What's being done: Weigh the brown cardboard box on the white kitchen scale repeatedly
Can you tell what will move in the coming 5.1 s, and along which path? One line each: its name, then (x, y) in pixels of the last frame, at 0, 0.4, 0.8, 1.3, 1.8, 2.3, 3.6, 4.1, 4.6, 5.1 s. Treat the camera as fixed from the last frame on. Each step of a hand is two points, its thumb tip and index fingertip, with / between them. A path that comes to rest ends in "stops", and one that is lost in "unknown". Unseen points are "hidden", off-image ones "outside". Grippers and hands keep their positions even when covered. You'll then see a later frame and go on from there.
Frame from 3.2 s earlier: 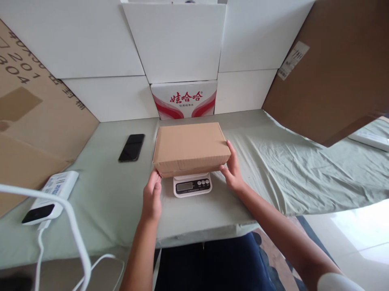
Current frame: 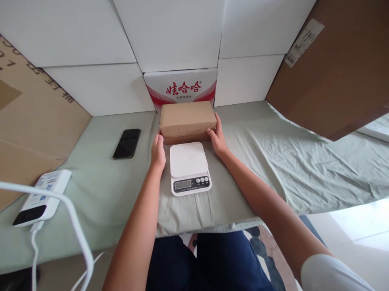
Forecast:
brown cardboard box: (188, 122) (188, 119) (192, 135) (187, 146) (188, 146) (189, 145) (185, 124) stops
right hand: (207, 128)/(214, 113) (207, 129)/(216, 111) (217, 157)/(232, 130) (217, 164)/(226, 138) (219, 162)/(228, 136) (224, 162)/(228, 136) (212, 128)/(215, 113) (209, 130)/(211, 113) stops

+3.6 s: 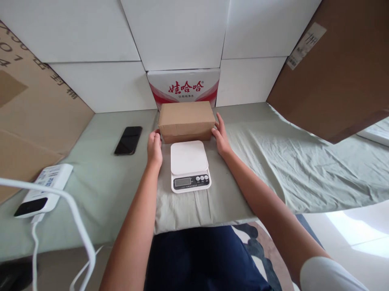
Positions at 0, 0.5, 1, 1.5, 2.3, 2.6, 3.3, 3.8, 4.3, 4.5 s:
brown cardboard box: (187, 122) (187, 121) (187, 122) (187, 122) (185, 116) (189, 119) (190, 141) (189, 141) (189, 142) (189, 132)
left hand: (157, 132)/(160, 130) (160, 133)/(163, 132) (161, 133)/(164, 128) (161, 133)/(165, 130) (162, 133)/(165, 128) (160, 152)/(161, 137) (155, 177)/(157, 159) (151, 176)/(145, 157) (159, 174)/(158, 155) (158, 164)/(155, 143)
right hand: (213, 127)/(217, 113) (210, 129)/(213, 113) (209, 130)/(214, 113) (209, 129)/(213, 113) (207, 134)/(217, 111) (214, 147)/(233, 119) (218, 163)/(230, 137) (226, 159)/(238, 133) (218, 161)/(228, 135) (221, 156)/(232, 127)

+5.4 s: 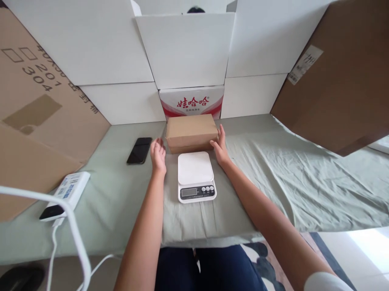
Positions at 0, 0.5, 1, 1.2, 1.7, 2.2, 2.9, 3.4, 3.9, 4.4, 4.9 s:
brown cardboard box: (191, 133) (191, 133) (192, 134) (192, 133) (192, 133) (192, 133) (193, 131) (196, 146) (193, 156) stops
left hand: (157, 142)/(159, 138) (159, 141)/(162, 138) (162, 141)/(165, 138) (163, 141)/(167, 138) (164, 141)/(168, 138) (165, 141)/(169, 139) (170, 141)/(174, 141) (166, 174)/(170, 164) (162, 185)/(167, 171) (163, 184)/(167, 170) (163, 184)/(164, 167)
right hand: (211, 139)/(220, 124) (211, 139)/(218, 125) (211, 139)/(216, 126) (211, 139)/(216, 125) (210, 140)/(214, 126) (210, 139)/(214, 126) (208, 140)/(216, 124) (217, 167)/(231, 142) (218, 172)/(228, 149) (219, 172)/(228, 150) (227, 170)/(234, 148)

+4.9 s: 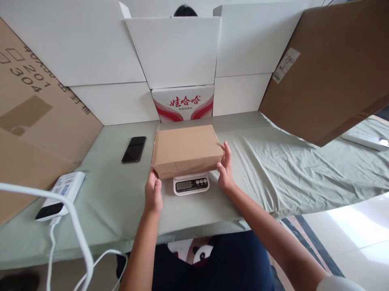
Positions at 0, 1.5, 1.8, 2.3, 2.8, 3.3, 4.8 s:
brown cardboard box: (187, 151) (187, 151) (187, 152) (186, 151) (186, 121) (185, 131) (185, 132)
left hand: (158, 178)/(159, 164) (151, 179)/(149, 161) (153, 178)/(152, 161) (156, 178)/(158, 164) (157, 138)/(161, 131) (160, 141)/(163, 138) (159, 140)/(163, 137)
right hand: (218, 162)/(223, 143) (225, 152)/(220, 141) (224, 152)/(219, 141) (223, 155)/(220, 140) (210, 131)/(215, 115) (205, 133)/(207, 122) (205, 132)/(207, 122)

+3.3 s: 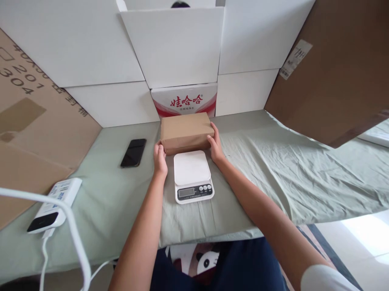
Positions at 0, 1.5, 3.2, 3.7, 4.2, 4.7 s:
brown cardboard box: (187, 133) (187, 133) (185, 128) (191, 154) stops
right hand: (208, 135)/(210, 123) (209, 134)/(211, 123) (204, 146)/(218, 122) (216, 173)/(229, 147) (216, 169)/(225, 145) (217, 168)/(225, 144)

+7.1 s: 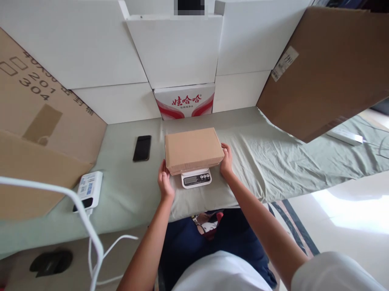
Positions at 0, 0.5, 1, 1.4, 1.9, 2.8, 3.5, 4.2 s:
left hand: (164, 171)/(164, 161) (165, 170)/(166, 162) (165, 169)/(168, 163) (164, 169)/(165, 161) (161, 170)/(163, 160) (158, 173)/(162, 161) (154, 172)/(160, 160) (167, 177)/(161, 160)

